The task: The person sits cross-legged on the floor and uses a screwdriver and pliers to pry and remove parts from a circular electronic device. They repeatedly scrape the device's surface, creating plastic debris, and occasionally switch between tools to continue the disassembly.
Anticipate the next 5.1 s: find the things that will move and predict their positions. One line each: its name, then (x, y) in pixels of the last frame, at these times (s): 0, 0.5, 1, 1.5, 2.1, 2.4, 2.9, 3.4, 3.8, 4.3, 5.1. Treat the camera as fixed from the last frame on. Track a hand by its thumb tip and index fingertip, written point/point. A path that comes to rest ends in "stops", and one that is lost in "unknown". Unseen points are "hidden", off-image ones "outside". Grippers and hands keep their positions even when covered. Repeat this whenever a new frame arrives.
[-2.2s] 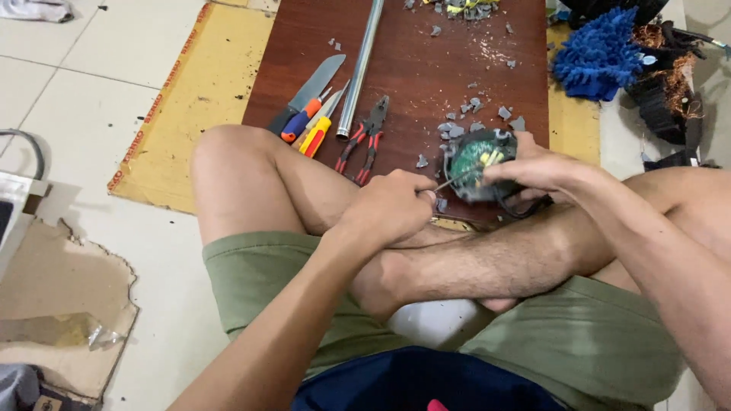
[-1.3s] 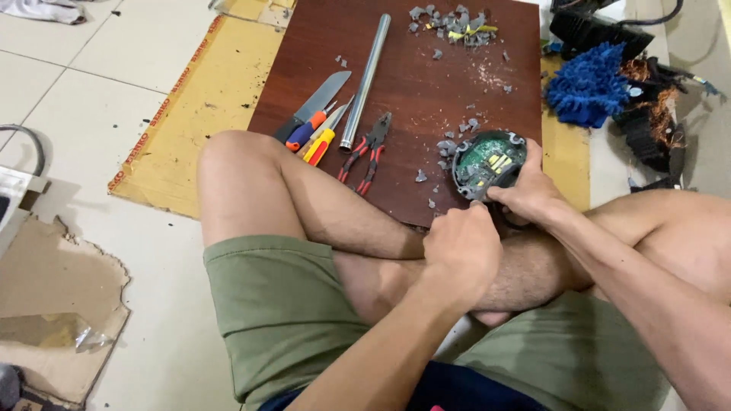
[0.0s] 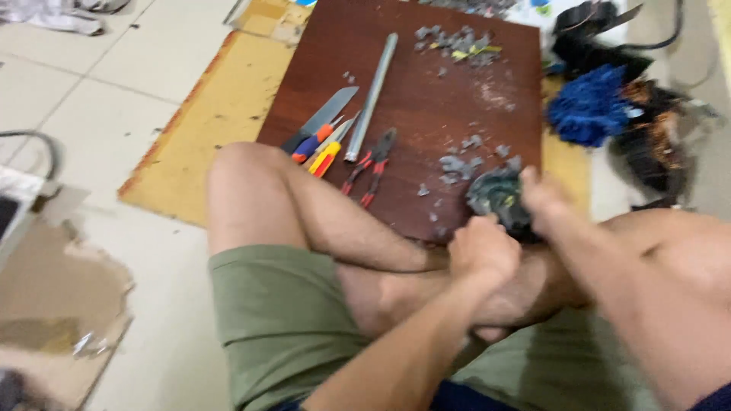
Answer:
round black electronic device with green circuit board and cable: (501, 199) (502, 199) (510, 194) (530, 98) (584, 114) (550, 147) (513, 179) (500, 192) (497, 192) (498, 192) (505, 199)
blue-handled flat screwdriver: hidden (478, 222) (463, 221) (439, 198) (441, 202) (447, 198) (468, 207) hidden hidden hidden (470, 219)
left hand: (498, 233)/(496, 228) (475, 255)/(476, 242) (454, 233)/(462, 223) (422, 210)/(433, 199) (423, 216)/(433, 206) (430, 219)/(438, 208) (453, 228)/(462, 211) (454, 226)/(456, 228) (448, 245)/(450, 246) (464, 238)/(467, 233) (456, 234)/(463, 233)
right hand: (529, 168)/(533, 184) (522, 159)/(528, 165) (527, 177)/(539, 191) (536, 118)/(558, 91) (603, 110)/(637, 104) (574, 139)/(585, 132) (497, 167)/(543, 134) (502, 166)/(509, 158) (509, 150)/(503, 158) (509, 151)/(504, 162) (512, 152)/(510, 164)

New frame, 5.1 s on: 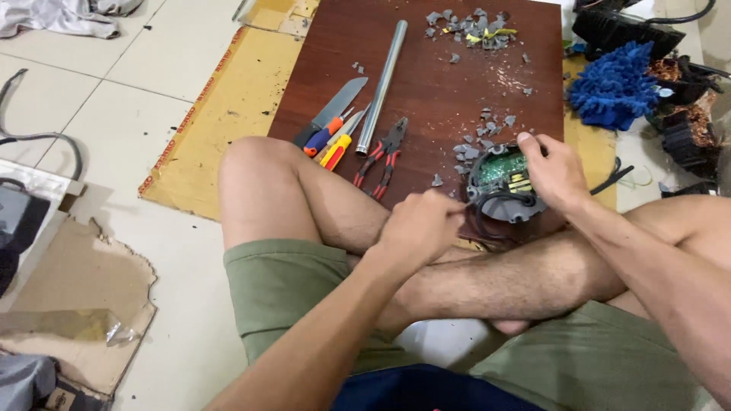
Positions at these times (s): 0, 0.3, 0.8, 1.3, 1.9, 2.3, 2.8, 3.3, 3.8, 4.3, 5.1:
round black electronic device with green circuit board and cable: (506, 183) (499, 178) (503, 171) (503, 170) (494, 176) (497, 175) (494, 175) (498, 177) (502, 177) (496, 174) (490, 176)
blue-handled flat screwdriver: (467, 205) (464, 205) (489, 200) (475, 194) (461, 198) (458, 202) (454, 206) (461, 207) (468, 209) (460, 207) (448, 203)
left hand: (453, 222)/(461, 220) (453, 221)/(462, 212) (483, 238)/(485, 213) (465, 215)/(474, 202) (445, 211)/(456, 215) (438, 219)/(450, 218) (435, 223)/(451, 222) (438, 214)/(448, 217) (452, 232)/(464, 219) (462, 233)/(457, 235) (430, 212)/(442, 210)
right hand: (511, 134)/(510, 146) (518, 131)/(517, 146) (530, 131)/(530, 145) (532, 126)/(532, 140) (506, 135)/(508, 142) (511, 131)/(512, 143) (508, 129)/(509, 140) (510, 129)/(509, 142) (515, 131)/(524, 138) (519, 128)/(523, 149) (504, 134)/(509, 141)

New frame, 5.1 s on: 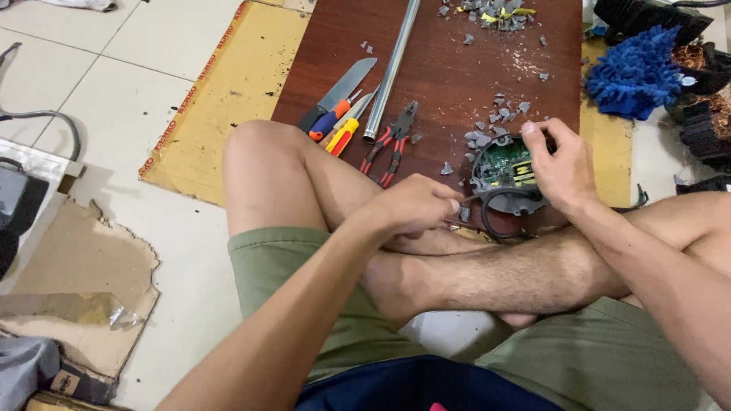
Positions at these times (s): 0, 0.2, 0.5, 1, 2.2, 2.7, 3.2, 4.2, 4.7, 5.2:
blue-handled flat screwdriver: (466, 200) (463, 202) (474, 202) hidden (472, 218) (499, 220) (492, 218) (479, 214) (472, 211) (464, 213)
left hand: (448, 208)/(459, 206) (443, 210)/(453, 206) (457, 214)/(468, 215) (484, 229)/(478, 232) (447, 233)/(459, 222) (492, 242)/(501, 233) (511, 247)/(510, 228) (468, 232)/(474, 217) (464, 228)/(471, 211) (454, 231)/(460, 215)
right hand: (528, 129)/(531, 137) (527, 129)/(532, 136) (529, 129)/(535, 139) (536, 126)/(539, 142) (538, 126)/(540, 140) (542, 121)/(542, 137) (548, 121)/(547, 139) (513, 170)/(523, 119) (508, 172)/(509, 149) (515, 128)/(531, 136)

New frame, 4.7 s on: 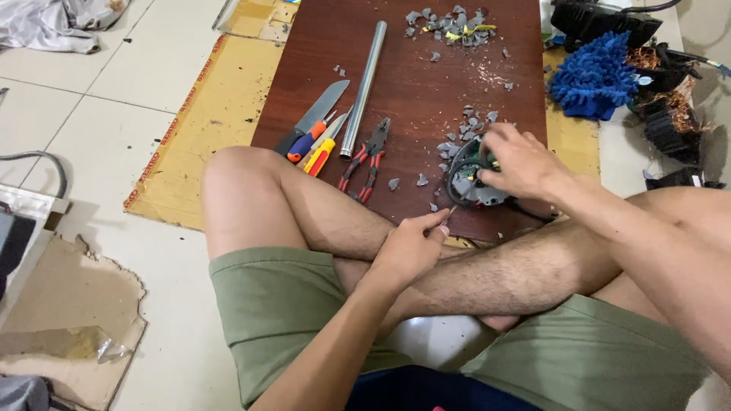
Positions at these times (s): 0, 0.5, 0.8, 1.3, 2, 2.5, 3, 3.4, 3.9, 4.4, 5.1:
round black electronic device with green circuit board and cable: (482, 170) (485, 171) (482, 184) (483, 188) (479, 188) (487, 194) (481, 203) (476, 191) stops
blue-handled flat screwdriver: (450, 213) (441, 215) (424, 212) (443, 204) hidden hidden hidden hidden (451, 212) (405, 136) (423, 167)
red and black pliers: (368, 156) (368, 156) (368, 156) (368, 156) (368, 156) (368, 156) (368, 156) (368, 156) (368, 156) (368, 156) (380, 144)
left hand: (442, 230)/(449, 213) (432, 233)/(438, 217) (405, 224)/(416, 212) (416, 218)/(425, 229) (458, 250)/(443, 241) (463, 233)/(454, 232) (454, 215)/(434, 226) (454, 249)/(447, 219) (437, 239)/(445, 218) (397, 172)/(396, 146) (387, 174)/(357, 151)
right hand: (484, 174)/(483, 152) (485, 132)/(502, 138) (481, 146)/(486, 152) (483, 149)/(485, 155) (493, 146)/(499, 151) (495, 154)/(497, 159) (479, 158)/(481, 162) (490, 149)/(497, 154) (495, 158)/(505, 166) (452, 194)/(474, 165) (463, 184)/(484, 187)

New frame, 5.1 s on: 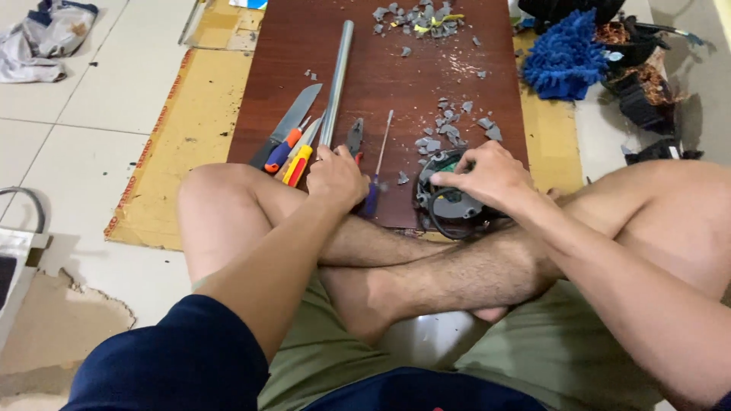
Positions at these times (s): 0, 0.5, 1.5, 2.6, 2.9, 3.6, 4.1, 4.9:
round black electronic device with green circuit board and cable: (453, 190) (455, 197) (464, 183) (486, 127) stops
red and black pliers: (353, 148) (378, 155) (413, 225) (352, 178) (354, 164) stops
small gray component fragment: hidden hidden hidden (470, 173) (451, 173) (420, 202) (425, 199) (415, 205)
left hand: (365, 176)/(333, 156) (361, 171)/(356, 163) (430, 228)/(423, 236) (363, 155)/(359, 163) (417, 178)/(398, 157) (429, 212)/(423, 204) (432, 207)/(422, 202) (418, 214)/(410, 192)
right hand: (437, 181)/(459, 181) (438, 193)/(440, 190) (474, 135)/(493, 148) (479, 141)/(476, 155) (451, 159)/(455, 175) (423, 196)/(424, 207) (423, 190)/(426, 206) (434, 182)/(435, 192)

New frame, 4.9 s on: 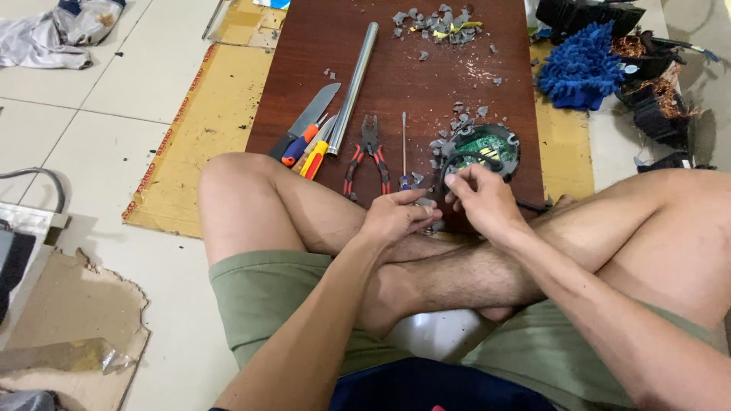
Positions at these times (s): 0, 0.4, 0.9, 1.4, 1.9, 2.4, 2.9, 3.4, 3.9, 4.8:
left hand: (429, 212)/(421, 191) (432, 205)/(420, 193) (424, 198)/(430, 209) (423, 194)/(430, 211) (424, 201)/(432, 221) (431, 208)/(435, 227) (425, 204)/(433, 204) (424, 208)/(428, 210) stops
right hand: (446, 181)/(447, 191) (436, 186)/(433, 174) (432, 207)/(432, 202) (427, 202)/(432, 206) (433, 218)/(435, 214) (438, 215)/(442, 215) (436, 201)/(429, 184) (436, 223)/(437, 210) stops

